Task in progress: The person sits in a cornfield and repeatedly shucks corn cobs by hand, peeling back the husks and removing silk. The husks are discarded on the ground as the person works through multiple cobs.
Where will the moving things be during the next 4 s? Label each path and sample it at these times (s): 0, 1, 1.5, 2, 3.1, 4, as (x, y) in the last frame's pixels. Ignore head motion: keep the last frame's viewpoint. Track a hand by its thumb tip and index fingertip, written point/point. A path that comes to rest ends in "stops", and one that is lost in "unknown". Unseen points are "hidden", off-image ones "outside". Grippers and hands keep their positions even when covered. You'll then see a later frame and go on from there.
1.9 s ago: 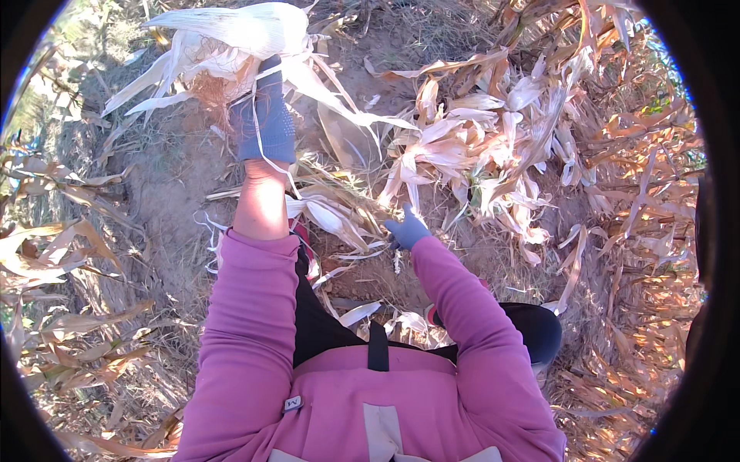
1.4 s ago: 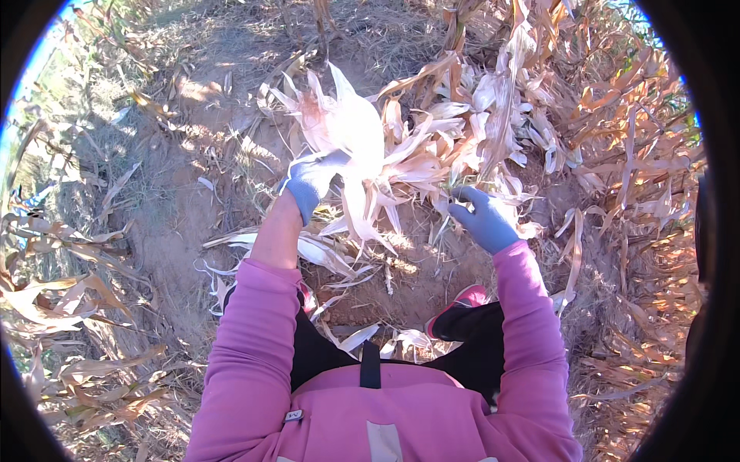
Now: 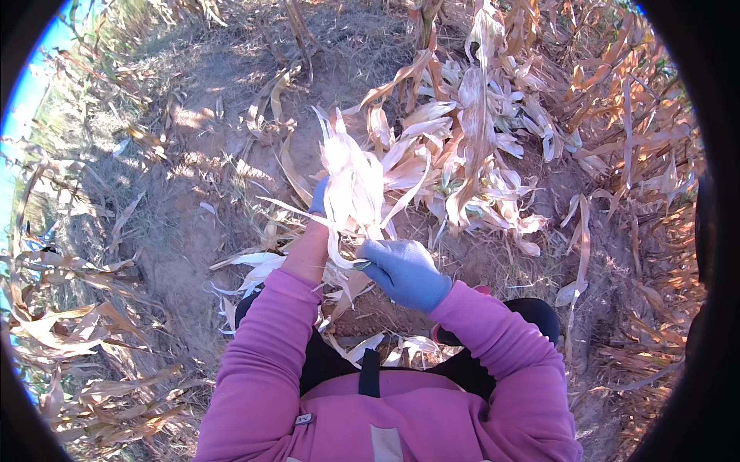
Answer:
bundle of dry corn husks: (351, 191) (362, 183) (415, 175) (373, 180) (303, 154) (378, 184)
small cream husk leaf: hidden hidden hidden hidden (473, 157) (446, 186)
left hand: (348, 172)/(361, 165) (345, 174)/(358, 170) (361, 175)/(364, 174) (360, 175)/(363, 177) (286, 155)/(294, 146) (363, 176)/(381, 168)
right hand: (365, 268)/(364, 259) (387, 262)/(385, 249) (410, 243)/(414, 239) (378, 283)/(378, 278) (447, 186)/(441, 187) (414, 195)/(407, 199)

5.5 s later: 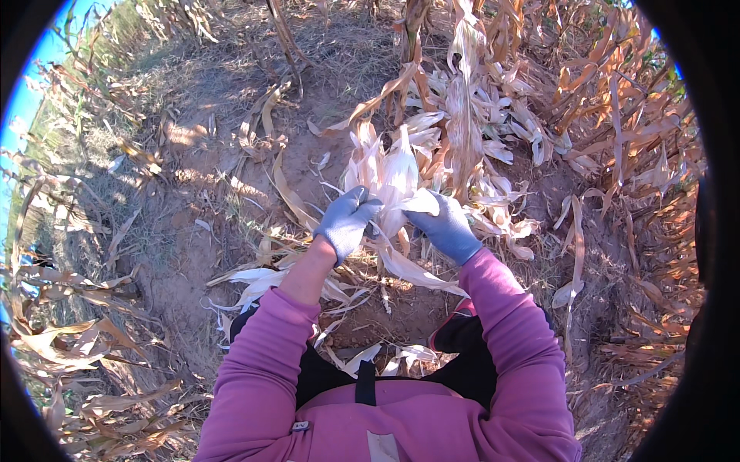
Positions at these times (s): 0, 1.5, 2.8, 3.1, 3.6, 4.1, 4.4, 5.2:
bundle of dry corn husks: (384, 179) (378, 173) (279, 233) stops
long white husk leaf: hidden (397, 220) (439, 197) (430, 196) (394, 237) (438, 203) (421, 219) (433, 215)
small cream husk leaf: (421, 203) (434, 216) (442, 197) (426, 207) (396, 245) (470, 192) (453, 202) (461, 215)
left hand: (376, 206)/(377, 203) (384, 206)/(381, 202) (302, 204)/(291, 195) (369, 215)/(362, 185) (385, 233)/(395, 212) (319, 190)/(367, 167) (371, 201)/(386, 178) (303, 182)/(362, 169)
right hand: (408, 210)/(408, 200) (382, 234)/(373, 222) (439, 218)/(431, 214) (431, 223)/(426, 214) (404, 251)/(390, 235) (433, 207)/(432, 198) (417, 228)/(407, 218) (423, 232)/(418, 225)

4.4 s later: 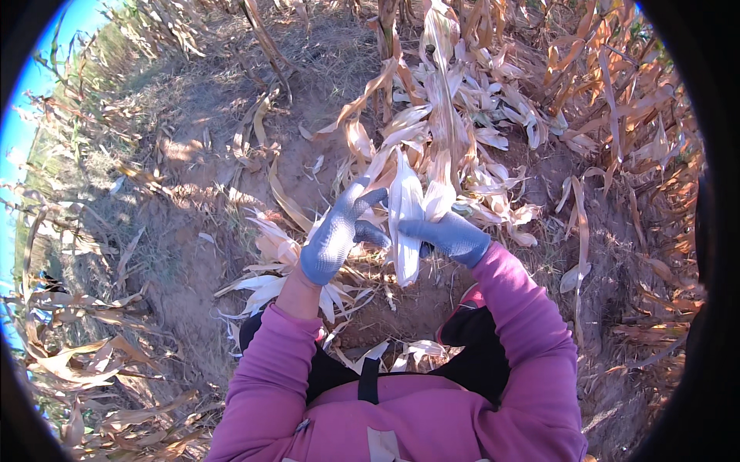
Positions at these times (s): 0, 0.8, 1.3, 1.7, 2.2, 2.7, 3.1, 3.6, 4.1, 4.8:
long white husk leaf: (406, 217) (418, 213) (392, 235) (404, 223) (356, 212) (361, 216) (370, 211) (362, 226) (370, 237) (364, 234)
small cream husk leaf: (438, 198) (447, 210) (416, 226) (430, 214) (437, 196) (438, 198) (315, 235) stops
left hand: (352, 205)/(368, 180) (285, 192)/(344, 173) (299, 196)/(355, 180) (329, 200)/(354, 192) (356, 210)/(361, 207) (356, 212)/(363, 208) (393, 229)/(389, 215) (371, 221)/(377, 213) (382, 242)/(389, 230) (382, 239)/(385, 230)
right hand: (402, 227)/(393, 218) (408, 231)/(405, 224) (383, 256)/(376, 238) (401, 241)/(394, 231) (404, 219)/(400, 215) (404, 235)/(402, 214) (393, 241)/(404, 220) (394, 250)/(394, 228) (402, 241)/(396, 240) (401, 239)/(403, 243)

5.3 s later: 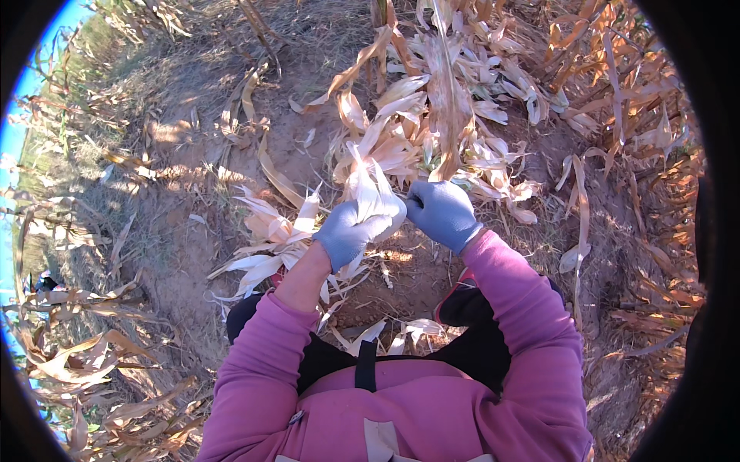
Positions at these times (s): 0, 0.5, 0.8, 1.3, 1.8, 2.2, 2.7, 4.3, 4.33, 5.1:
long white husk leaf: (368, 199) (339, 200) (350, 201) (352, 203) (323, 193) (267, 201) (354, 199) (358, 192) (359, 193) (330, 190)
left hand: (384, 218)/(387, 210) (356, 200)/(362, 192) (368, 205)/(374, 196) (371, 211)/(376, 195) (346, 195)/(347, 190) (267, 164)/(263, 162) (378, 207)/(381, 199) (373, 212)/(376, 207) (372, 214)/(374, 208) (353, 201)/(357, 197)
right hand: (411, 202)/(416, 202) (434, 179)/(431, 179) (393, 205)/(391, 208) (391, 215)/(393, 216) (433, 182)/(439, 182) (461, 159)/(463, 163) (402, 205)/(403, 210) (391, 215)/(390, 213) (392, 214)/(390, 214) (445, 173)/(450, 175)

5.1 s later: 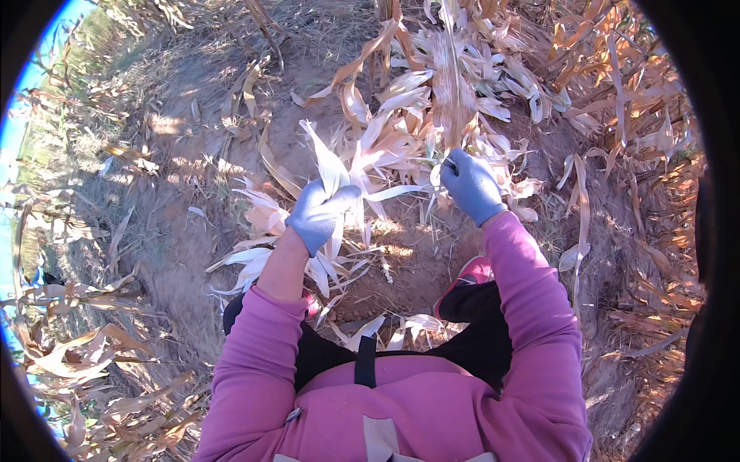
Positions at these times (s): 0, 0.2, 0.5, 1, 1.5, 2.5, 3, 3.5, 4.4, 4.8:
long white husk leaf: (332, 182) (300, 186) (346, 189) (362, 191) (352, 190) (362, 190) (353, 189) (347, 189) (372, 193) (323, 187)
left hand: (355, 193)/(358, 190) (324, 180)/(328, 179) (363, 201)/(368, 197) (378, 212)/(382, 204) (371, 205)/(376, 195) (380, 212)/(383, 205) (373, 204)/(377, 198) (368, 204)/(370, 199) (385, 217)/(386, 210) (346, 188)/(349, 183)
right hand: (447, 168)/(452, 169) (467, 159)/(471, 157) (397, 209)/(391, 202) (390, 214)/(393, 212) (391, 208)/(394, 210) (389, 211)/(393, 212) (420, 185)/(427, 186) (412, 194)/(407, 185) (404, 202)/(411, 202) (465, 165)/(472, 164)

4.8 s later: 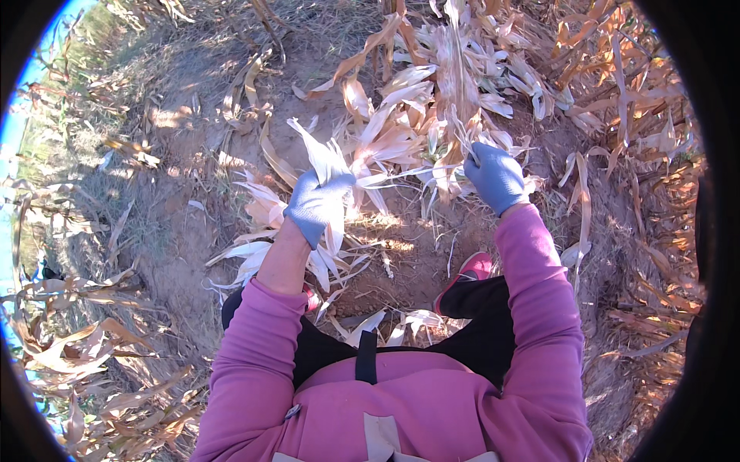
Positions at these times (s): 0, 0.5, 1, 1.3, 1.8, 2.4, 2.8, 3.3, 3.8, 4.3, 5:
long white husk leaf: (325, 179) (355, 179) (362, 179) (363, 180) (366, 183) (345, 199) (364, 204) (361, 203) (363, 210) (372, 215) (363, 210)
left hand: (348, 181)/(352, 176) (373, 191)/(379, 185) (383, 199)/(387, 194) (380, 203)/(382, 197) (385, 200)/(386, 196) (356, 174)/(365, 179) (360, 166)/(381, 171) (360, 168)/(374, 171) (359, 174)/(382, 183) stops
right hand: (468, 160)/(476, 159) (386, 208)/(387, 202) (388, 211)/(390, 212) (389, 207)/(395, 208) (401, 201)/(408, 199) (417, 213)/(424, 209) (405, 201)/(404, 203) (411, 204)/(411, 182) (415, 226)/(406, 156) (422, 227)/(400, 144) (420, 192)/(414, 171)

